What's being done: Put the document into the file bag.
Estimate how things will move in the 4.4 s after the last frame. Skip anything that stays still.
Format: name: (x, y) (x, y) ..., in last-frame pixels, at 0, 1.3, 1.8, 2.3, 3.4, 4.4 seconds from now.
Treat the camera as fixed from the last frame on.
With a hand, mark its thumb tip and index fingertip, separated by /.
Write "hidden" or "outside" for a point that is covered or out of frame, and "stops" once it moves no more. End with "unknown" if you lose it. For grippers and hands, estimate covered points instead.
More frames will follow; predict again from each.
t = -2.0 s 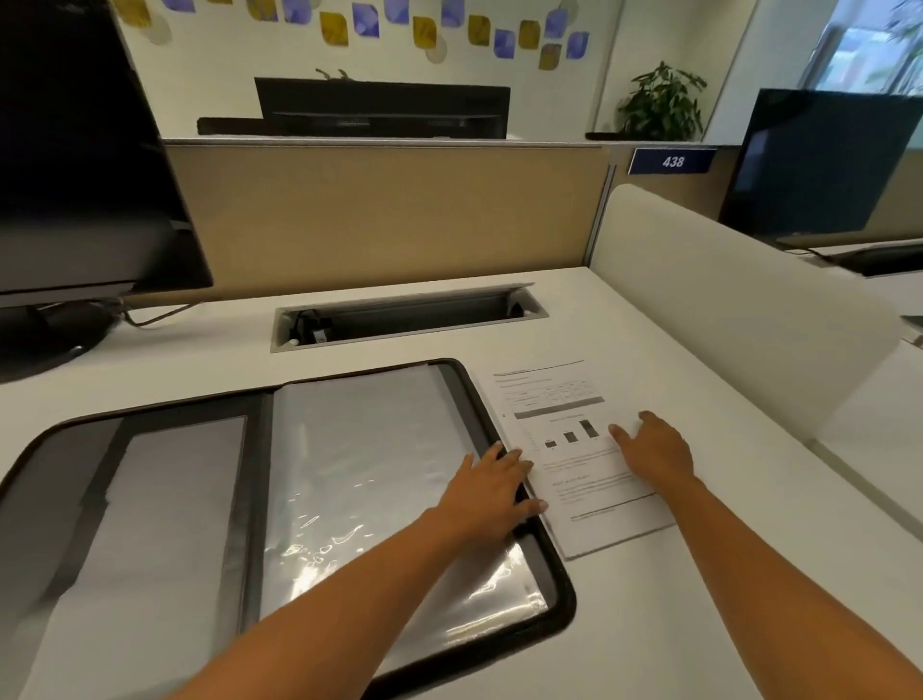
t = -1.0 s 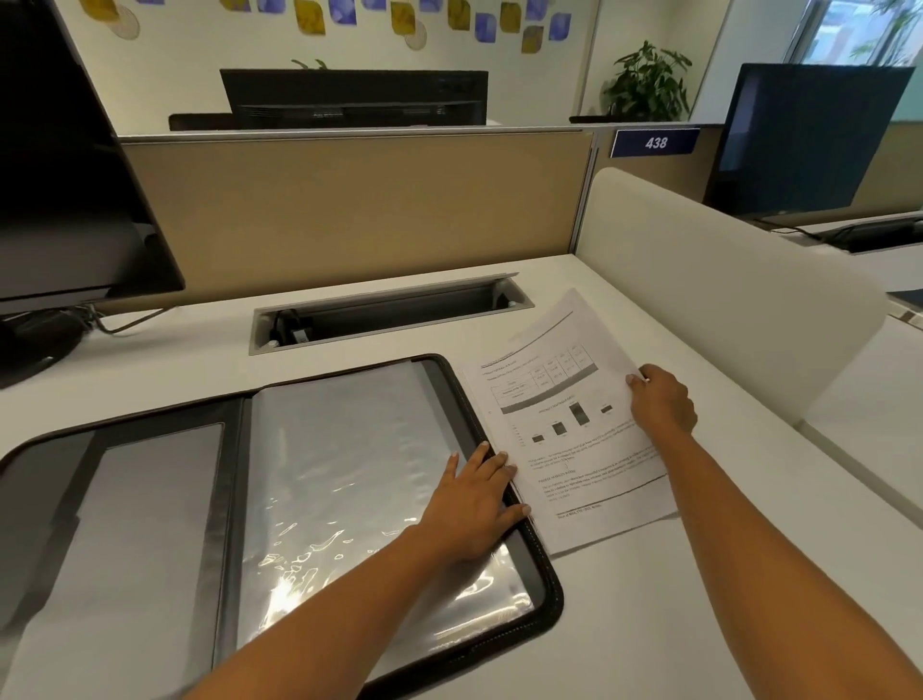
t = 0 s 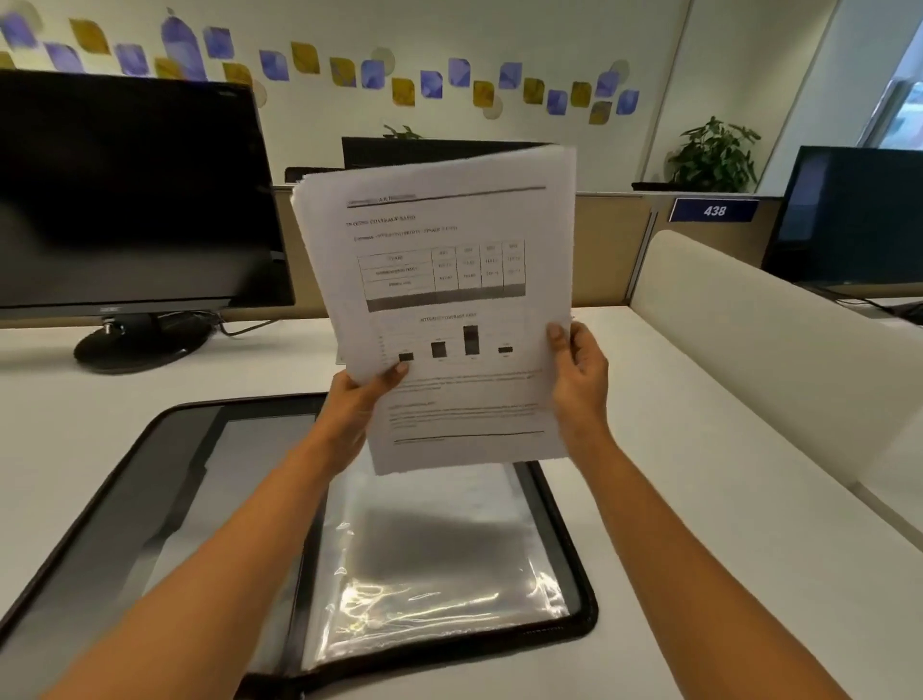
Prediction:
stack of printed white papers: (447, 320) (489, 361) (478, 339) (491, 323) (445, 330) (444, 376)
blue and black zippered file bag: (317, 522) (306, 572) (306, 600) (310, 601) (310, 591) (313, 568)
left hand: (411, 364)/(409, 353) (392, 538)/(384, 487) (393, 467)/(397, 448) (411, 457)/(413, 440) (424, 443)/(431, 439) (360, 442)/(366, 429)
right hand: (557, 322)/(541, 328) (526, 385)/(528, 380) (509, 371)/(513, 367) (510, 356)/(515, 353) (479, 351)/(482, 348) (474, 386)/(476, 386)

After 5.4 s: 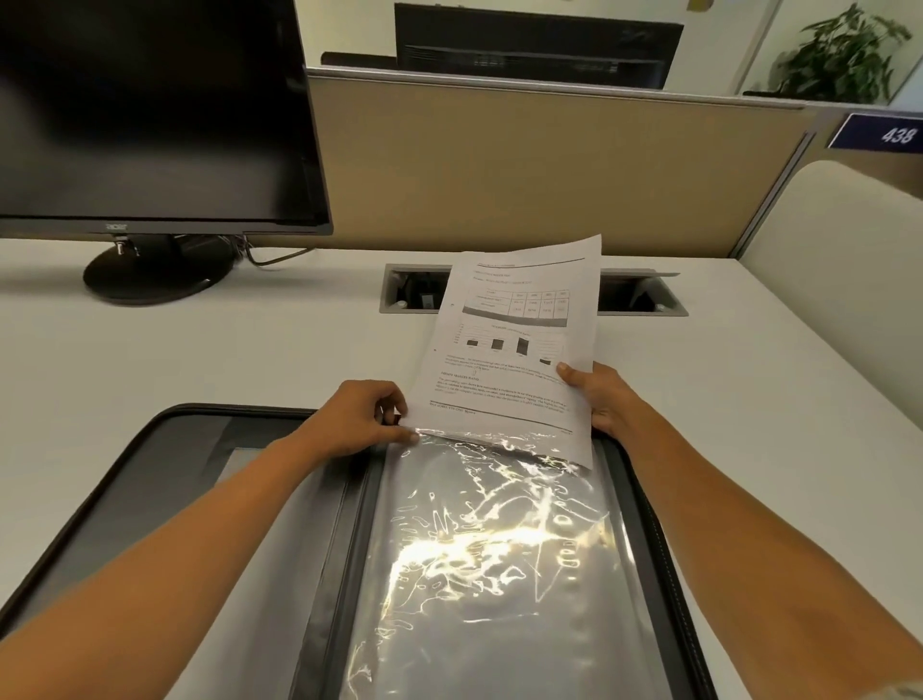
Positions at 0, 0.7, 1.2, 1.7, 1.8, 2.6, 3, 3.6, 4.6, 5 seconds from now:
stack of printed white papers: (515, 351) (505, 359) (502, 365) (503, 364) (500, 367) (489, 403) (493, 426) (490, 476) (495, 516) (493, 556)
left hand: (418, 433)/(405, 415) (420, 392)/(421, 400) (421, 409)/(409, 417) (418, 377)/(410, 388) (415, 377)/(410, 382) (412, 381)/(406, 381) (408, 395)/(404, 386) (406, 369)/(398, 354) (400, 390)/(414, 377) (383, 402)/(386, 388)
right hand: (552, 369)/(549, 364) (541, 354)/(538, 352) (542, 365)/(541, 359) (541, 363)/(540, 356) (538, 366)/(538, 359) (549, 391)/(540, 380) (552, 377)/(544, 375) (551, 405)/(539, 393) (506, 377)/(506, 377) (478, 404)/(474, 405)

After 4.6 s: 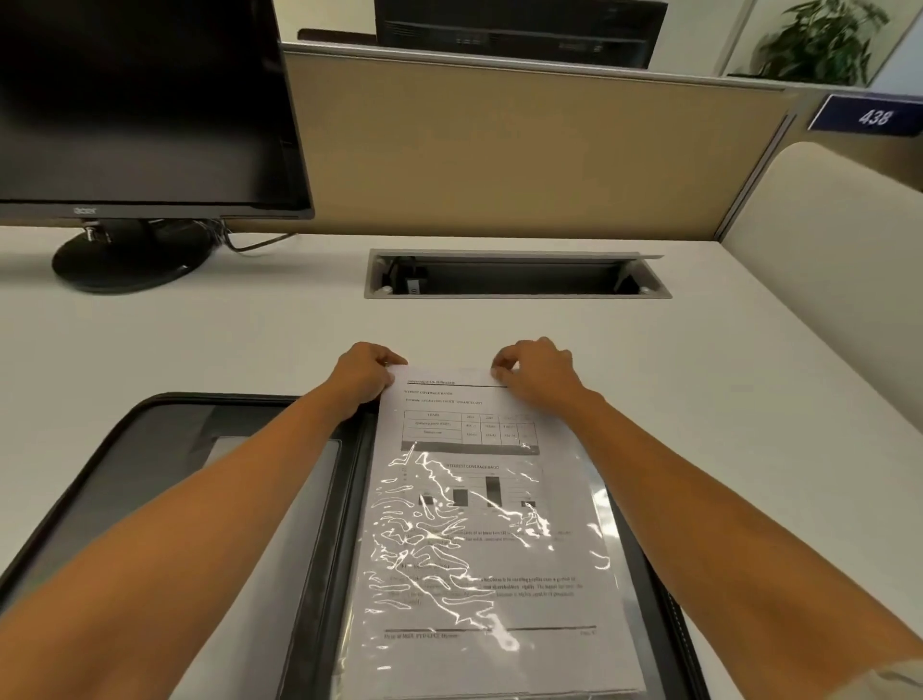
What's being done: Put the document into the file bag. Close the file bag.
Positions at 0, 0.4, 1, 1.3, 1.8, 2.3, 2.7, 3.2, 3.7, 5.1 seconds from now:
stack of printed white papers: (483, 498) (482, 542) (483, 615) (484, 642) (489, 640) (489, 640) (491, 580) (509, 491) (509, 512) (509, 512)
blue and black zippered file bag: (336, 551) (336, 551) (336, 551) (336, 551) (336, 551) (336, 551) (360, 526) (391, 482) (390, 475) (395, 438)
left hand: (386, 376)/(401, 362) (369, 388)/(372, 374) (358, 435)/(344, 398) (361, 451)/(342, 412) (360, 453)/(342, 415) (360, 451)/(342, 413) (373, 421)/(358, 387) (399, 450)/(382, 413) (390, 496)/(383, 451) (144, 557)/(70, 544)
right hand: (492, 361)/(493, 361) (465, 388)/(461, 389) (459, 420)/(474, 429) (462, 436)/(471, 438) (470, 440)/(468, 437) (458, 430)/(460, 428) (467, 399)/(464, 386) (468, 331)/(464, 314) (496, 454)/(498, 432) (598, 559)/(632, 518)

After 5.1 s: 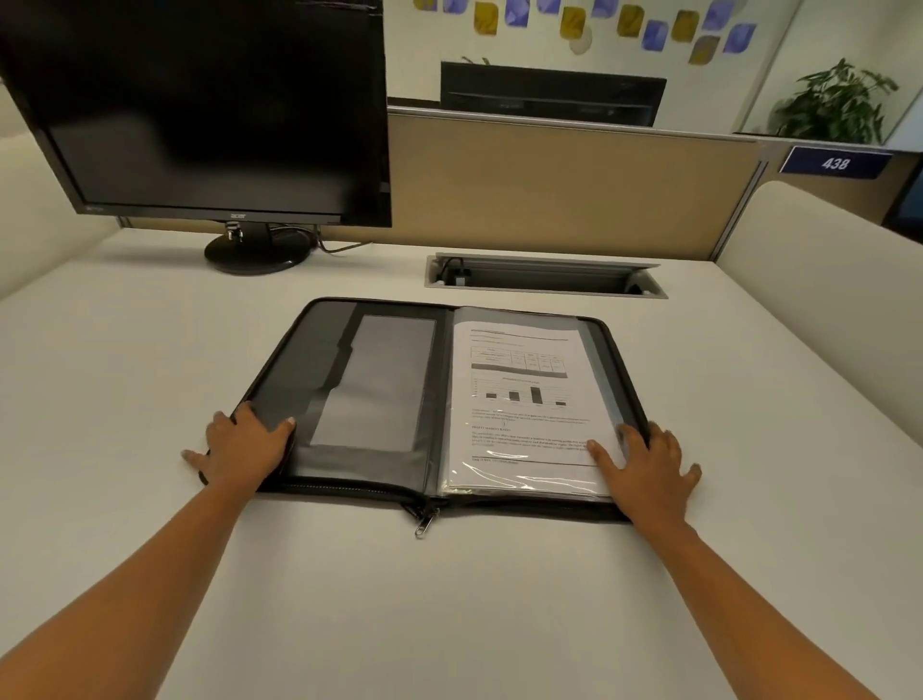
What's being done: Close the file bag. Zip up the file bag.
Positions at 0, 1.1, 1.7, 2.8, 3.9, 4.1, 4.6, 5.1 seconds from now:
blue and black zippered file bag: (443, 393) (464, 387) (554, 367) (543, 387) (534, 363) (535, 364) (532, 365) (529, 367)
left hand: (290, 419)/(242, 411) (354, 203)/(339, 200) (503, 410)/(504, 392) (421, 483)/(427, 477) (426, 457)/(418, 461) (424, 456)/(418, 463) (405, 448)/(399, 458) (397, 443)/(391, 454)
right hand: (594, 445)/(621, 427) (544, 343)/(545, 338) (624, 317)/(642, 297) (598, 480)/(615, 432) (437, 454)/(449, 460) (438, 452)/(446, 465) (458, 445)/(463, 468) (497, 449)/(503, 479)

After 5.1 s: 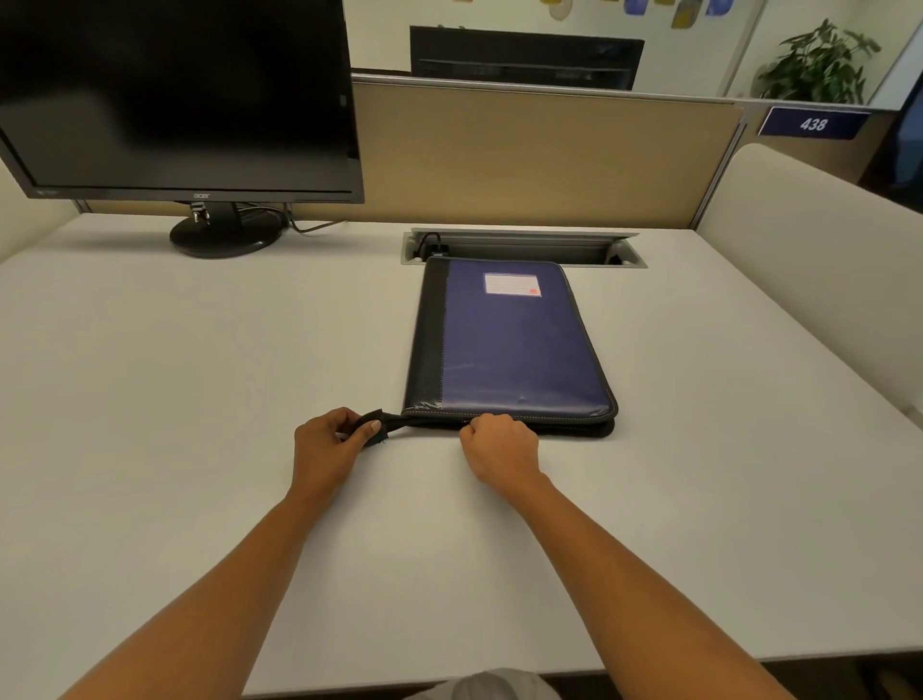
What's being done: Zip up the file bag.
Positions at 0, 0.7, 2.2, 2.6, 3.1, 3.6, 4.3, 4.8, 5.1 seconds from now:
blue and black zippered file bag: (503, 339) (506, 338) (503, 340) (505, 340) (505, 341) (503, 339) (493, 337) (481, 338) (481, 336)
left hand: (373, 421)/(368, 432) (380, 425)/(378, 425) (421, 419)/(421, 384) (420, 419)/(420, 386) (421, 418)/(419, 385) (412, 411)/(412, 379) (417, 414)/(412, 389) (519, 441)/(505, 419) (532, 424)/(535, 388)
right hand: (475, 422)/(481, 451) (476, 424)/(483, 453) (462, 438)/(457, 438) (493, 444)/(491, 458) (525, 425)/(527, 456) (573, 427)/(573, 459) (580, 433)/(585, 457) (547, 442)/(562, 464) (549, 448)/(562, 467)

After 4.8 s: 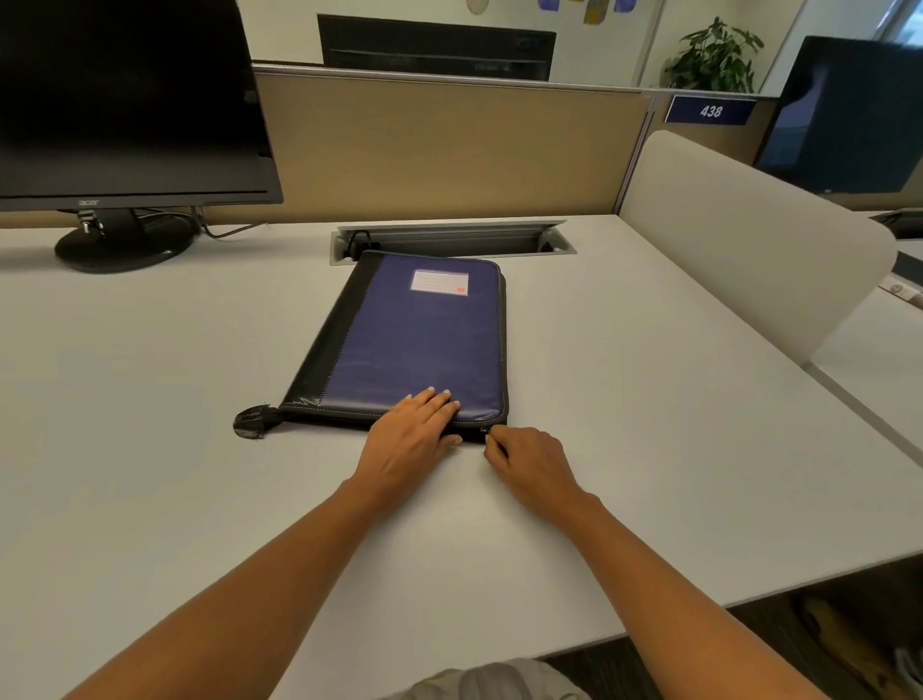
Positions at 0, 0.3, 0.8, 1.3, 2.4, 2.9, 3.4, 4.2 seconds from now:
blue and black zippered file bag: (414, 335) (413, 333) (407, 335) (402, 335) (405, 336) (397, 338) (388, 347) (383, 353)
left hand: (461, 436)/(447, 414) (473, 416)/(474, 380) (444, 435)/(441, 421) (451, 425)/(437, 422) (479, 424)/(459, 379) (465, 424)/(440, 380) (432, 445)/(410, 403) (389, 448)/(379, 402)
right hand: (489, 433)/(505, 453) (491, 438)/(505, 456) (499, 433)/(515, 449) (492, 412)/(516, 436) (500, 393)/(495, 391) (473, 416)/(469, 415) (462, 401)/(465, 408) (459, 397)/(462, 405)

